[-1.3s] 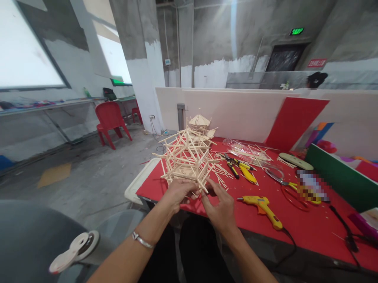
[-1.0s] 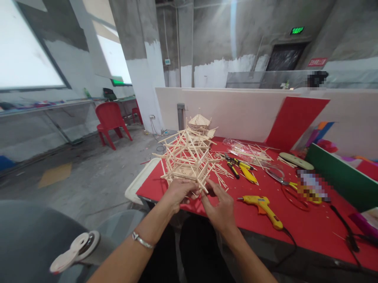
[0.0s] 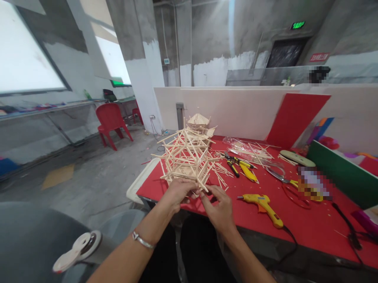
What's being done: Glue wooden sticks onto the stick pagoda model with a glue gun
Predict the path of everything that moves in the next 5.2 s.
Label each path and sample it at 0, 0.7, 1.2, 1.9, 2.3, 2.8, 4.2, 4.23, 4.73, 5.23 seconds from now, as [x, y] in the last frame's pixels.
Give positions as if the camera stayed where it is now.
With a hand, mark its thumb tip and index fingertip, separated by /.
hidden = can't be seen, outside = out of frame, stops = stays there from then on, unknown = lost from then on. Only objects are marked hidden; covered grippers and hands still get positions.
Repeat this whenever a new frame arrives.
right hand: [204, 194]/[201, 188] [204, 194]/[201, 189] [204, 194]/[201, 188] [203, 193]/[201, 188] [202, 191]/[201, 188] [202, 190]/[201, 188] [203, 191]/[201, 187] [203, 191]/[201, 187] [203, 192]/[201, 187] [219, 194]/[214, 187]

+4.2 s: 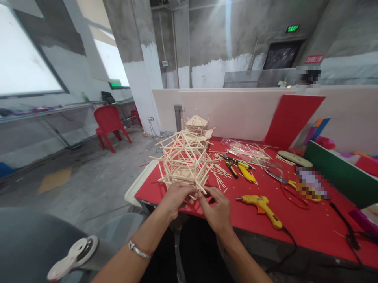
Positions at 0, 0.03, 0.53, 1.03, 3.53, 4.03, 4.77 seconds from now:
scissors with red and yellow handles: [287, 183] [287, 183] [287, 183] [287, 183] hidden [201, 268] [217, 231]
short wooden stick piece: [193, 197] [193, 197] [192, 198] [194, 195] [188, 258] [204, 248] [197, 190]
left hand: [198, 187]/[199, 193] [198, 188]/[199, 194] [199, 188]/[200, 192] [199, 185]/[198, 190] [192, 255]/[197, 264] [202, 240]/[206, 251] [197, 187]/[198, 192]
right hand: [201, 193]/[199, 189] [201, 194]/[199, 189] [201, 194]/[199, 189] [218, 197]/[212, 189] unknown

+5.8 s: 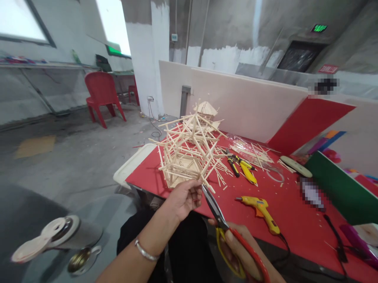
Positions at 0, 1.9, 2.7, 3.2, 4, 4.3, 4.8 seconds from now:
scissors with red and yellow handles: [227, 230] hidden [314, 231] stops
right hand: [227, 235]/[211, 223] [283, 211]/[285, 205] [205, 194]/[198, 187] [204, 194]/[197, 187] [208, 191]/[204, 176] stops

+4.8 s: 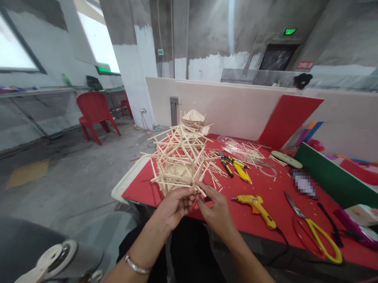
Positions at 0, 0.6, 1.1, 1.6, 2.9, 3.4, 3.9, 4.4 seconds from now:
short wooden stick piece: [196, 191] hidden hidden hidden [191, 210] [190, 195] [193, 189] [194, 188]
left hand: [194, 190]/[194, 192] [202, 201]/[204, 201] [214, 203]/[212, 206] [214, 200]/[211, 199] [193, 209]/[193, 211] [191, 192]/[187, 198] [193, 188]/[190, 193] [194, 187]/[192, 191]
right hand: [199, 196]/[195, 181] [218, 190]/[213, 186] [215, 168]/[217, 165] [214, 168]/[214, 165] [200, 221]/[191, 215] [200, 211]/[197, 209] [207, 203]/[205, 198] [205, 194]/[199, 180]

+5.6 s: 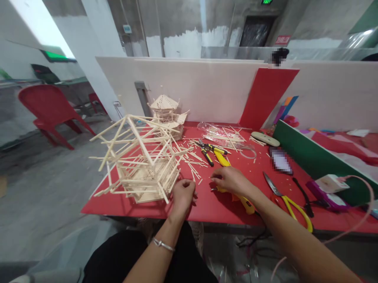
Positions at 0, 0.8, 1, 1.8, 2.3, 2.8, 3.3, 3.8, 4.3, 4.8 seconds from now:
short wooden stick piece: hidden hidden hidden hidden [198, 157] [201, 179] [192, 200] [171, 218] [174, 212] hidden
left hand: [196, 182]/[194, 185] [196, 180]/[193, 184] [196, 180]/[192, 182] [193, 179]/[191, 180] [192, 179]/[193, 185] [189, 186]/[189, 193] [189, 204]/[191, 203] [171, 214]/[172, 219] [174, 210]/[174, 216] [178, 192]/[176, 204]
right hand: [215, 179]/[213, 179] [199, 166]/[197, 167] [200, 155]/[199, 156] [195, 152]/[195, 149] [199, 159]/[197, 161] [201, 181]/[199, 178] [195, 203]/[194, 194] [177, 218]/[172, 215] [180, 214]/[175, 208] [201, 171]/[200, 173]

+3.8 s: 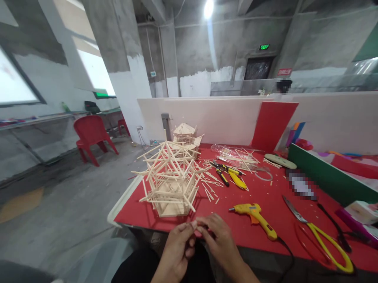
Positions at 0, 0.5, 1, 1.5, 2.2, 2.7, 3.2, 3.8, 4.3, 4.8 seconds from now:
short wooden stick piece: hidden hidden hidden hidden hidden hidden hidden hidden [206, 225] [202, 232]
short wooden stick piece: hidden hidden hidden hidden hidden hidden hidden [213, 206] [211, 213] [205, 228]
left hand: [197, 222]/[197, 229] [198, 219]/[197, 228] [201, 203]/[199, 217] [207, 209]/[202, 213] [212, 203]/[212, 214] [210, 204]/[211, 209] [209, 207]/[211, 210] [207, 206]/[212, 214] [210, 228]/[209, 230] [204, 233]/[203, 235]
right hand: [201, 228]/[196, 225] [203, 225]/[199, 219] [219, 188]/[218, 190] [210, 194]/[212, 196] [223, 180]/[222, 182] [219, 189]/[216, 189] [215, 197]/[213, 197] [214, 203]/[214, 207] [213, 218]/[209, 220] [207, 224]/[203, 228]

